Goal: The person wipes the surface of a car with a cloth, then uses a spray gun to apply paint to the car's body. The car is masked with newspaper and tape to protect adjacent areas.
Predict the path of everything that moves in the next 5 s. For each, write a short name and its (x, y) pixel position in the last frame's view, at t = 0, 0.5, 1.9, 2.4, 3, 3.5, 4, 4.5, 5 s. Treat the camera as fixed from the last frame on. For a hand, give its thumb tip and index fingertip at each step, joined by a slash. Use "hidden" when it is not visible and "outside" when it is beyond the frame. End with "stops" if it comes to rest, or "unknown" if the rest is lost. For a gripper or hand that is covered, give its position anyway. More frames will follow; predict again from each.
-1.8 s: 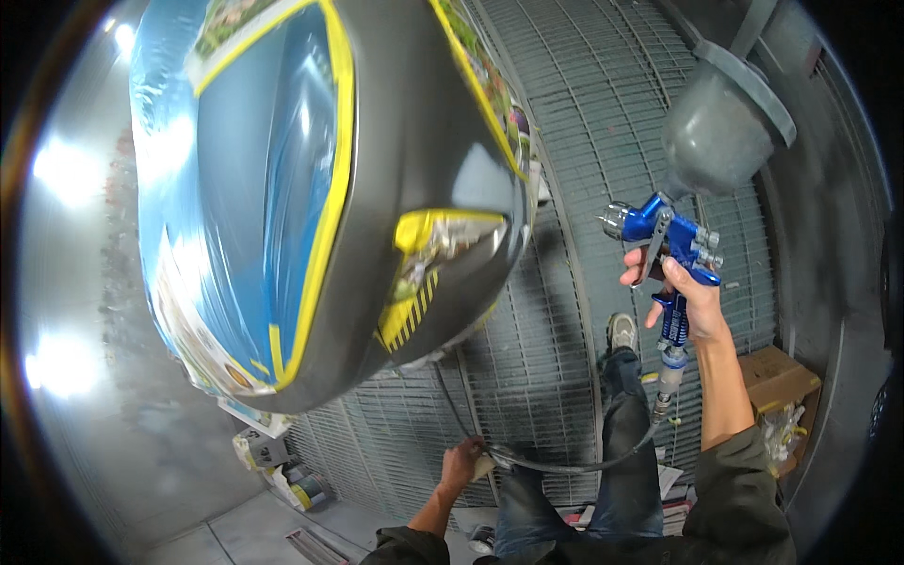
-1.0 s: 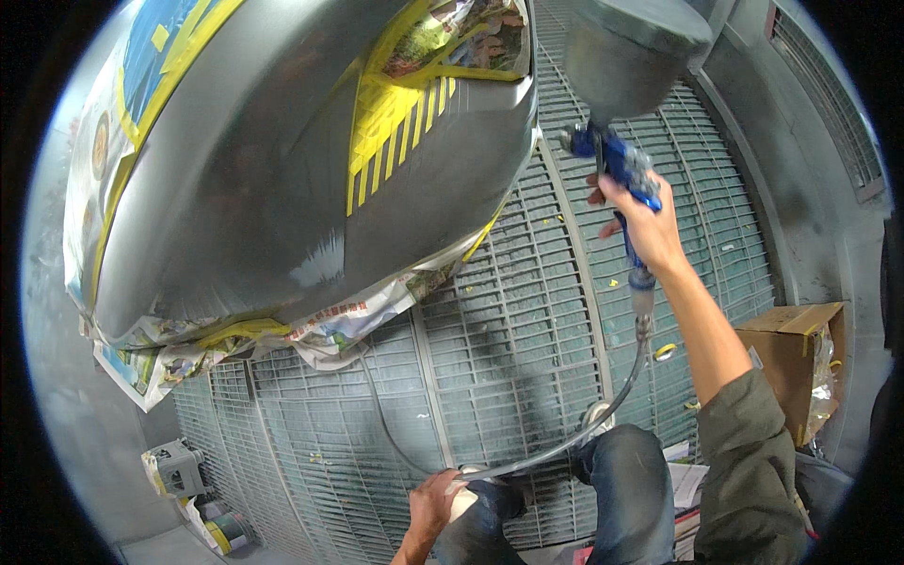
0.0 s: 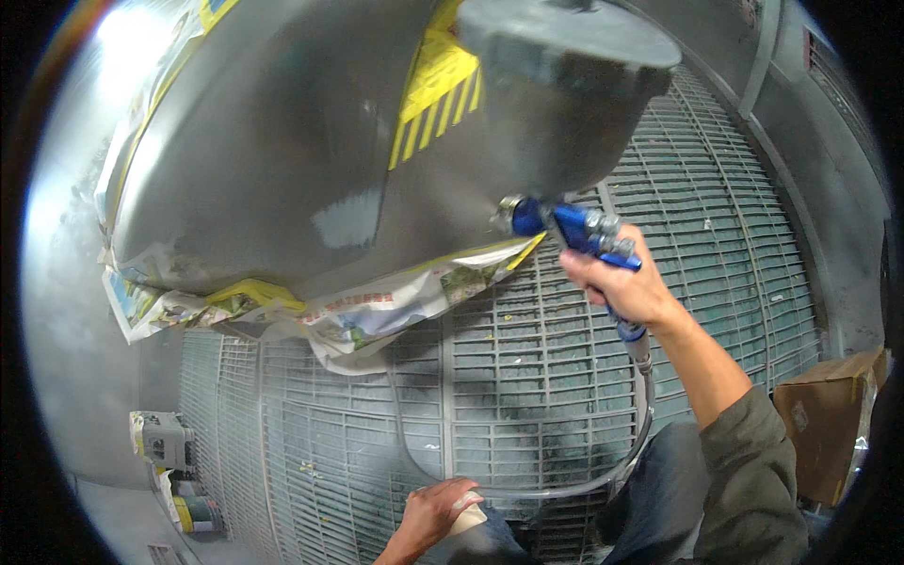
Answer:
blue spray gun with gray cup: (568, 218) (680, 148) (667, 203) (415, 329) (447, 313) (362, 335) (452, 287) (311, 329) (496, 204)
gray air hose: (530, 493) (551, 456) (519, 452) (410, 528) (388, 531) (374, 539) (387, 541) (386, 545) (395, 539)
cream wiping cloth: (466, 516) (494, 496) (459, 479) (353, 521) (337, 520) (324, 525) (332, 526) (332, 531) (341, 529)
left hand: (481, 499)/(474, 484) (506, 477)/(498, 462) (472, 467)/(464, 449) (367, 515)/(359, 500) (351, 516)/(341, 503) (341, 519)/(332, 507) (348, 525)/(342, 509) (347, 527)/(341, 513) (356, 525)/(351, 509)
right hand: (561, 260)/(564, 261) (663, 167)/(667, 176) (657, 222)/(655, 214) (408, 367)/(410, 352) (437, 354)/(447, 357) (358, 387)/(367, 367) (441, 336)/(451, 333) (320, 383)/(337, 377) (476, 270)/(491, 272)

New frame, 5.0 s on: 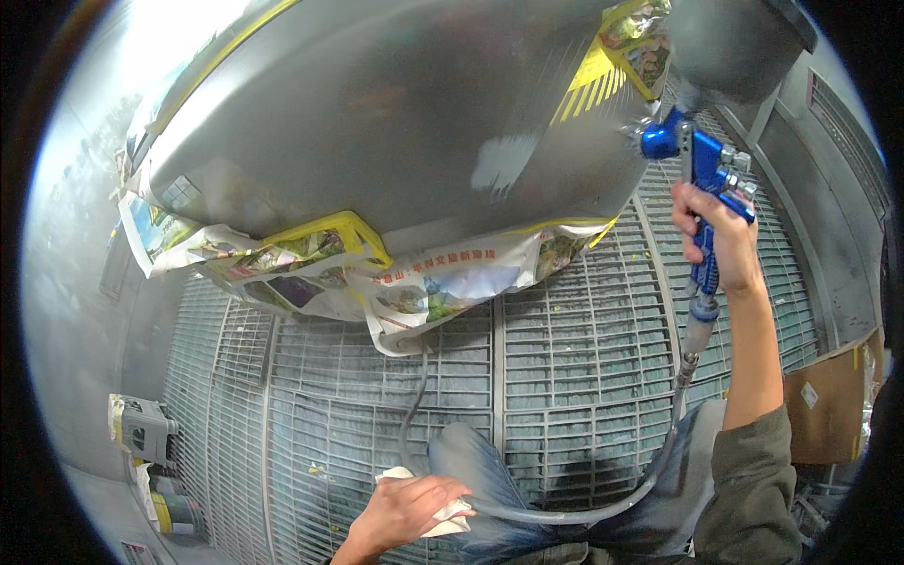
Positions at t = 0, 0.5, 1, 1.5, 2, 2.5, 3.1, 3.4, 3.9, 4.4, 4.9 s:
blue spray gun with gray cup: (701, 147) (660, 244) (492, 272) (714, 252) (714, 270) (793, 321) (122, 398) (107, 327) (117, 295) (139, 332) (148, 302)
gray air hose: (523, 516) (492, 525) (481, 523) (507, 521) (567, 505) outside outside (125, 502) (98, 364) (117, 346) (131, 330)
cream wiping cloth: (448, 518) (425, 522) (418, 525) (431, 515) (490, 511) outside outside (105, 503) (88, 354) (111, 327) (124, 316)
left hand: (467, 510)/(462, 491) (446, 514)/(437, 497) (436, 516)/(428, 501) (436, 504)/(434, 489) (500, 498)/(493, 484) outside outside (105, 493)/(104, 494) (92, 351)/(92, 345) (115, 329)/(118, 324) (129, 317)/(132, 312)
right hand: (686, 186)/(680, 196) (645, 285)/(640, 253) (488, 321)/(482, 313) (696, 283)/(686, 259) (704, 297)/(696, 277) (782, 364)/(770, 342) (121, 430)/(134, 417) (103, 342)/(110, 337) (112, 302)/(118, 300) (135, 332)/(141, 330) (146, 302)/(153, 301)

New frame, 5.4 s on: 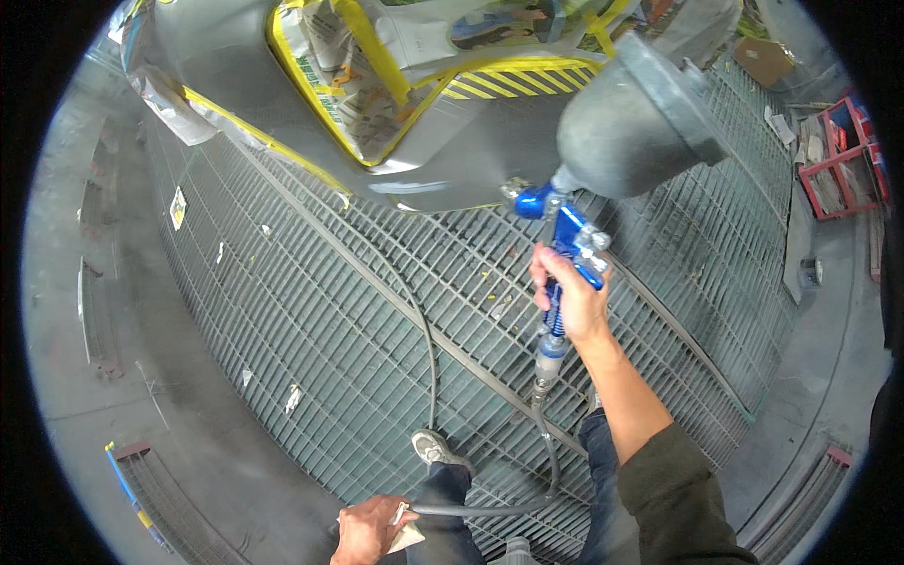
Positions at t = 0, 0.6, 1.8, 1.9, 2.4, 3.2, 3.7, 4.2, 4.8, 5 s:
blue spray gun with gray cup: (568, 218) (667, 203) (547, 255) (516, 262) (463, 284) (362, 270) (316, 260) (269, 252) (386, 273) (461, 286)
gray air hose: (459, 511) (484, 485) (467, 481) (456, 483) (386, 525) (277, 467) (258, 474) (245, 481) (261, 492) (253, 497)
cream wiping cloth: (405, 534) (433, 510) (432, 501) (419, 504) (344, 537) (244, 463) (225, 462) (214, 469) (228, 479) (217, 477)
left hand: (416, 518)/(402, 507) (442, 494)/(430, 482) (440, 488)/(434, 480) (430, 491)/(421, 483) (355, 533)/(346, 521) (253, 460)/(251, 451) (233, 462)/(232, 449) (223, 470)/(219, 460) (237, 479)/(236, 466) (230, 478)/(229, 465)
right hand: (544, 245)/(539, 256) (648, 224)/(646, 231) (533, 277)/(533, 280) (501, 286)/(502, 289) (445, 312)/(449, 294) (346, 289)/(346, 294) (298, 283)/(301, 287) (257, 278)/(260, 278) (360, 300)/(356, 302) (432, 305)/(440, 290)

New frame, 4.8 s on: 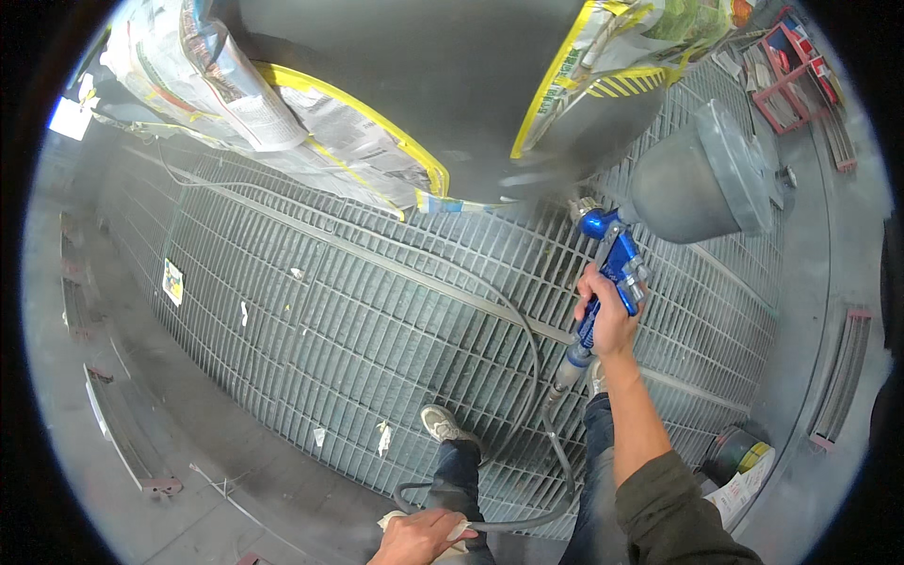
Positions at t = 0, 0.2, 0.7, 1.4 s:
blue spray gun with gray cup: (619, 240) (634, 245) (573, 296) (556, 271)
gray air hose: (508, 525) (502, 537) (492, 538) (523, 496)
cream wiping cloth: (458, 540) (444, 547) (440, 547) (483, 512)
left hand: (469, 532)/(460, 519) (461, 538)/(452, 524) (450, 540)/(445, 530) (492, 506)/(481, 501)
right hand: (595, 271)/(585, 276) (617, 266)/(610, 254) (547, 337)/(535, 299) (544, 292)/(540, 275)

